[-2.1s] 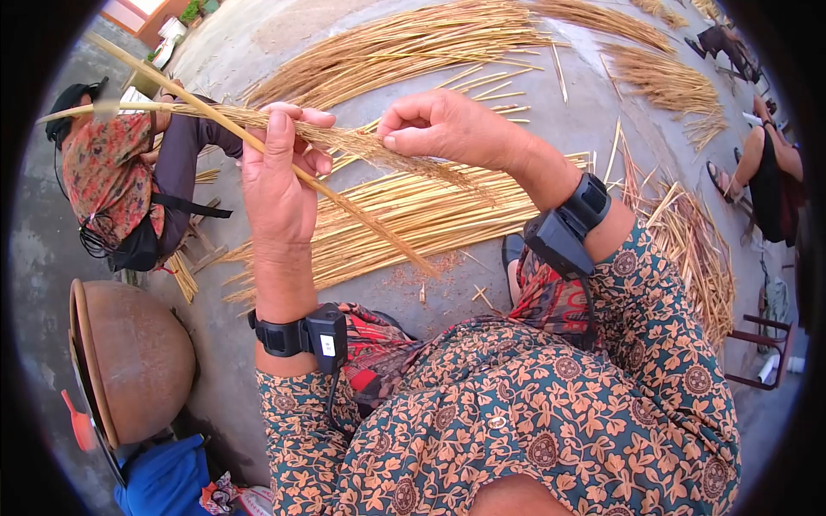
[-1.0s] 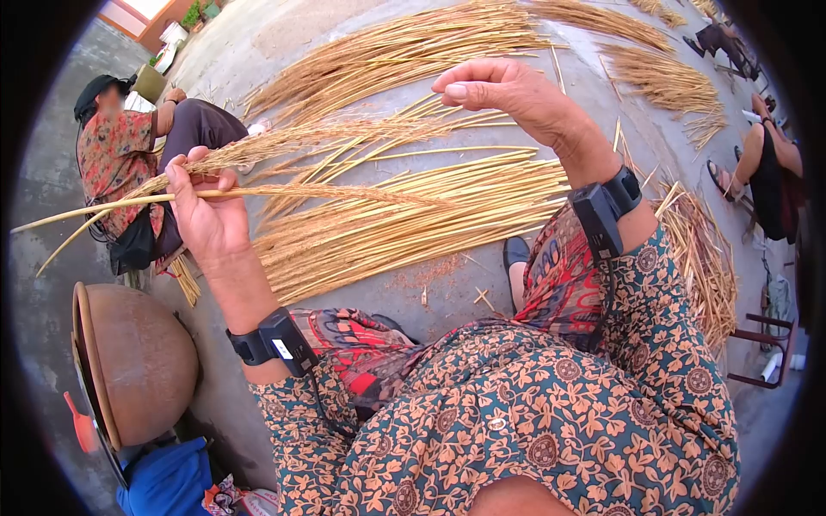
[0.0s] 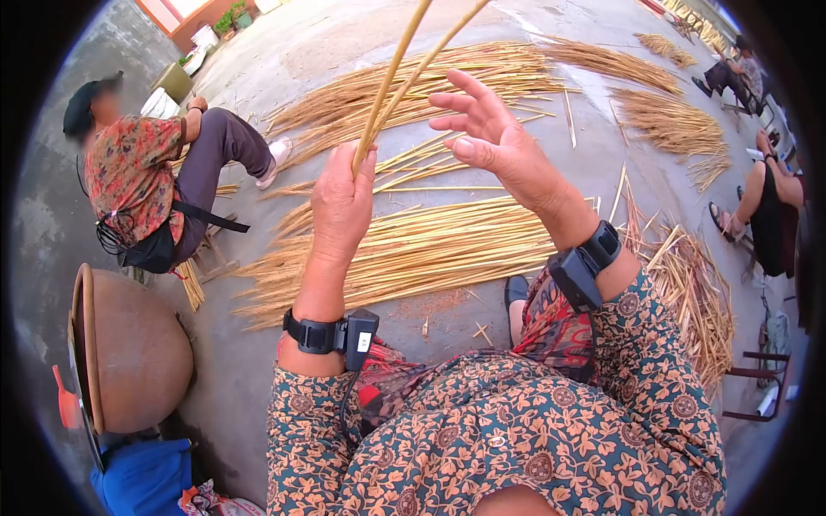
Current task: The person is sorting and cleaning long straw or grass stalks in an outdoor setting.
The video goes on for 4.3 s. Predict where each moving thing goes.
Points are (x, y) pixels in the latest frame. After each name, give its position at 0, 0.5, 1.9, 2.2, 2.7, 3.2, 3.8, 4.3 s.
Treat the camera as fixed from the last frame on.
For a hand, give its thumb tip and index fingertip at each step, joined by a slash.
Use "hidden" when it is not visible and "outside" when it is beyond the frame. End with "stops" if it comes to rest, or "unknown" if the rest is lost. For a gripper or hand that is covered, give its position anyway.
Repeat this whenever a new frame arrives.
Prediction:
pair of straw stalks with seed heads: (366, 139) (428, 156) (344, 174) hidden hidden hidden hidden hidden
pair of straw stalks with seed heads: hidden hidden hidden hidden hidden (410, 286) (439, 232) (399, 193)
left hand: (376, 155)/(368, 147) (358, 191)/(352, 177) (332, 176)/(333, 165) (416, 289)/(412, 283) (415, 300)/(415, 296) (403, 289)/(400, 287) (434, 246)/(426, 241) (381, 210)/(373, 202)
right hand: (455, 141)/(452, 78) (518, 103)/(508, 103) (478, 290)/(461, 268) (496, 295)/(480, 276) (503, 289)/(502, 275) (509, 242)/(502, 223) (476, 228)/(465, 213) (515, 177)/(520, 177)

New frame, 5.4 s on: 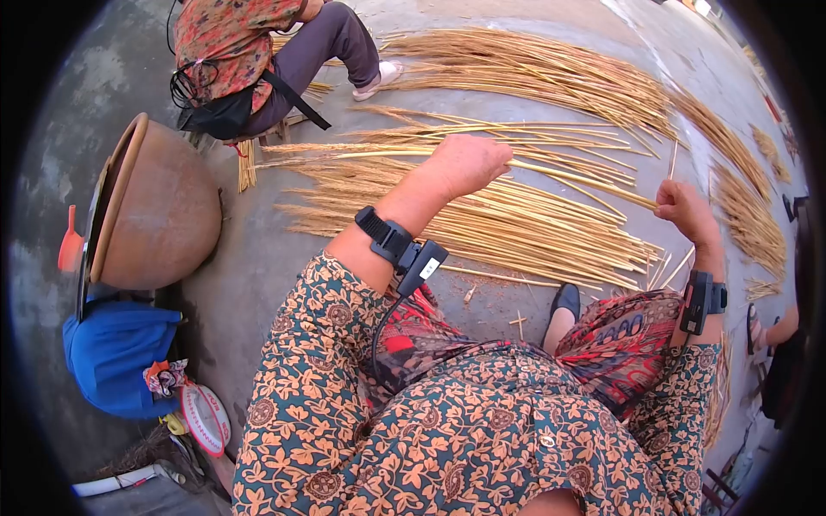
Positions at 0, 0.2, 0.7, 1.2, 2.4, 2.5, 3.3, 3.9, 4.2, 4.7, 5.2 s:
pair of straw stalks with seed heads: (514, 163) (516, 164) (569, 186) (572, 149) (542, 113) (540, 115) (553, 121) (538, 111) (528, 106) (551, 116) (517, 99)
left hand: (509, 169)/(497, 162) (509, 171)/(498, 166) (559, 189)/(551, 178) (565, 163)/(555, 168) (549, 105)/(558, 113) (543, 97)/(552, 105) (556, 102)/(564, 111) (537, 89)/(544, 96) (532, 89)/(536, 94) (555, 99)/(561, 107) (519, 76)/(518, 81)
right hand: (661, 214)/(665, 205) (671, 223)/(671, 210) (575, 195)/(570, 182) (591, 157)/(593, 136) (572, 186)/(561, 184) (574, 187)/(564, 184) (578, 172)/(571, 172) (591, 172)/(595, 173) (588, 157)/(583, 158) (579, 160)/(572, 165) (558, 176)/(550, 159)

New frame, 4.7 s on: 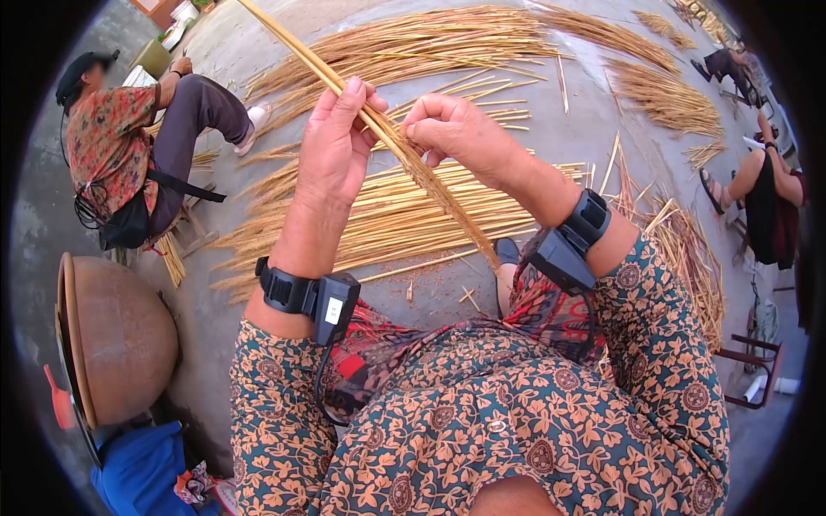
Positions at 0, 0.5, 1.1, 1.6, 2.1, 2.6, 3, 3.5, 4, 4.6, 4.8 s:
pair of straw stalks with seed heads: (357, 103) (323, 104) (335, 102) (344, 102) (325, 100) (350, 104) (349, 105) (348, 104) (320, 108) (334, 108) (339, 111)
left hand: (352, 84)/(364, 88) (316, 81)/(321, 86) (337, 88)/(344, 89) (347, 88)/(354, 90) (313, 78)/(322, 81) (352, 88)/(359, 91) (349, 85)/(356, 88) (343, 87)/(350, 88) (311, 89)/(318, 92) (330, 91)/(337, 94) (334, 89)/(342, 95)
right hand: (405, 130)/(405, 137) (394, 156)/(387, 142) (390, 143)/(386, 142) (407, 136)/(404, 135) (430, 139)/(432, 137) (407, 138)/(402, 133) (414, 132)/(412, 127) (423, 124)/(417, 124) (441, 128)/(441, 123) (406, 151)/(397, 140) (411, 141)/(408, 143)

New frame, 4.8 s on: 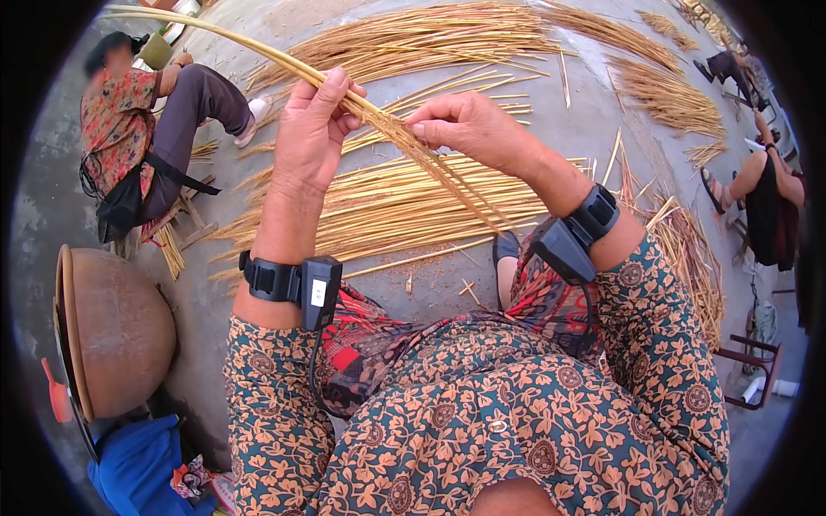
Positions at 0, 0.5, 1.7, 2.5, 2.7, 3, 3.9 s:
pair of straw stalks with seed heads: (341, 95) (295, 89) (299, 89) (320, 90) (318, 89) (318, 91) (295, 101)
left hand: (335, 73)/(344, 79) (286, 69)/(292, 70) (286, 67)/(292, 71) (308, 65)/(317, 70) (306, 67)/(316, 69) (303, 67)/(311, 70) (282, 76)/(288, 82)
right hand: (414, 128)/(410, 131) (438, 136)/(442, 135) (433, 113)/(433, 122) (410, 126)/(404, 133) (418, 128)/(412, 132) (418, 124)/(418, 128) (430, 138)/(441, 147)

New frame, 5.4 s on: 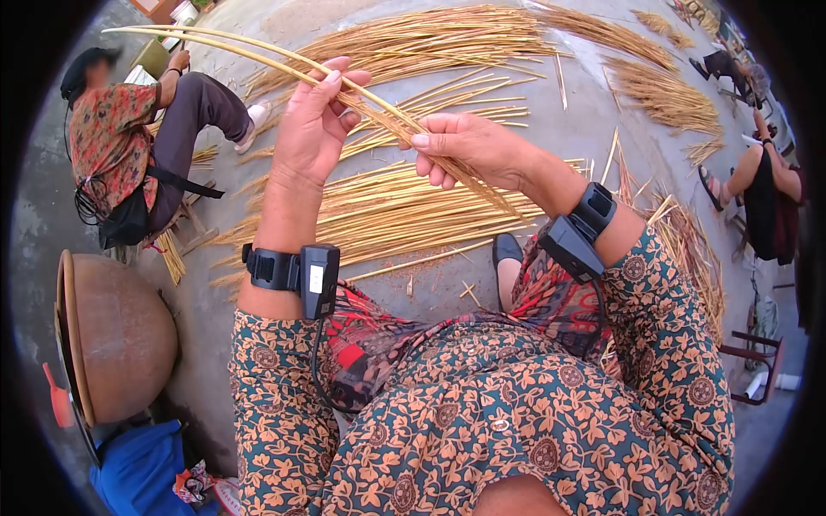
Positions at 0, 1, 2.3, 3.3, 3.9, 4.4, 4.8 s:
pair of straw stalks with seed heads: (342, 90) (346, 93) (354, 87) (351, 94) (358, 97) (358, 91) (383, 82)
left hand: (336, 68)/(340, 69) (346, 78)/(350, 80) (353, 75)/(356, 75) (359, 78)/(357, 77) (372, 86)/(372, 83) (372, 77)/(370, 78) (414, 106)/(413, 104)
right hand: (415, 138)/(407, 147) (417, 122)/(409, 125) (422, 115)/(417, 117) (418, 140)/(406, 127) (426, 121)/(418, 126) (441, 102)/(442, 112) (429, 89)/(425, 75)

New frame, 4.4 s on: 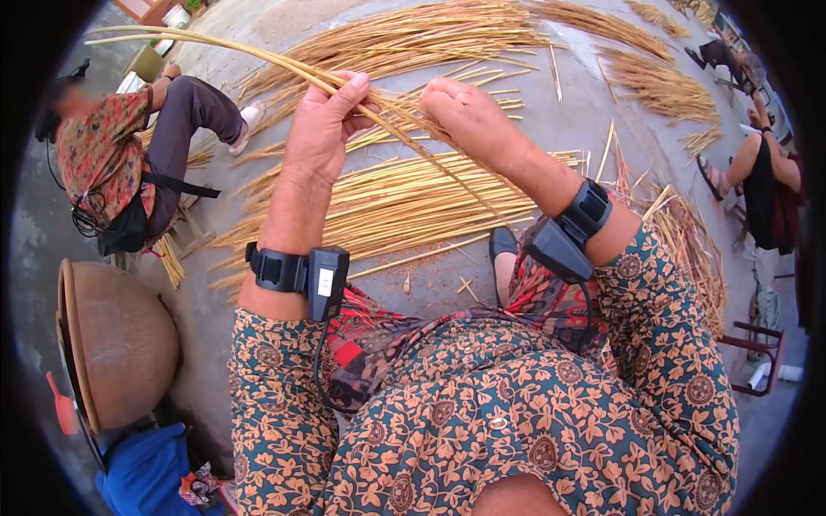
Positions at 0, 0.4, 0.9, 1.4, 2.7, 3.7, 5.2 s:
pair of straw stalks with seed heads: (346, 93) (370, 82) (485, 64) (479, 63) (485, 61) (495, 58) (490, 52)
left hand: (358, 78)/(358, 79) (402, 105)/(401, 103) (403, 118)/(427, 136) (412, 147)/(413, 146) (405, 136)/(404, 133) (403, 146)/(400, 136) (423, 134)/(417, 105)
right hand: (429, 101)/(431, 110) (415, 89)/(413, 74) (476, 45)/(468, 59) (469, 46)/(463, 58) (468, 38)/(479, 57) (485, 31)/(492, 48) (477, 30)/(481, 44)

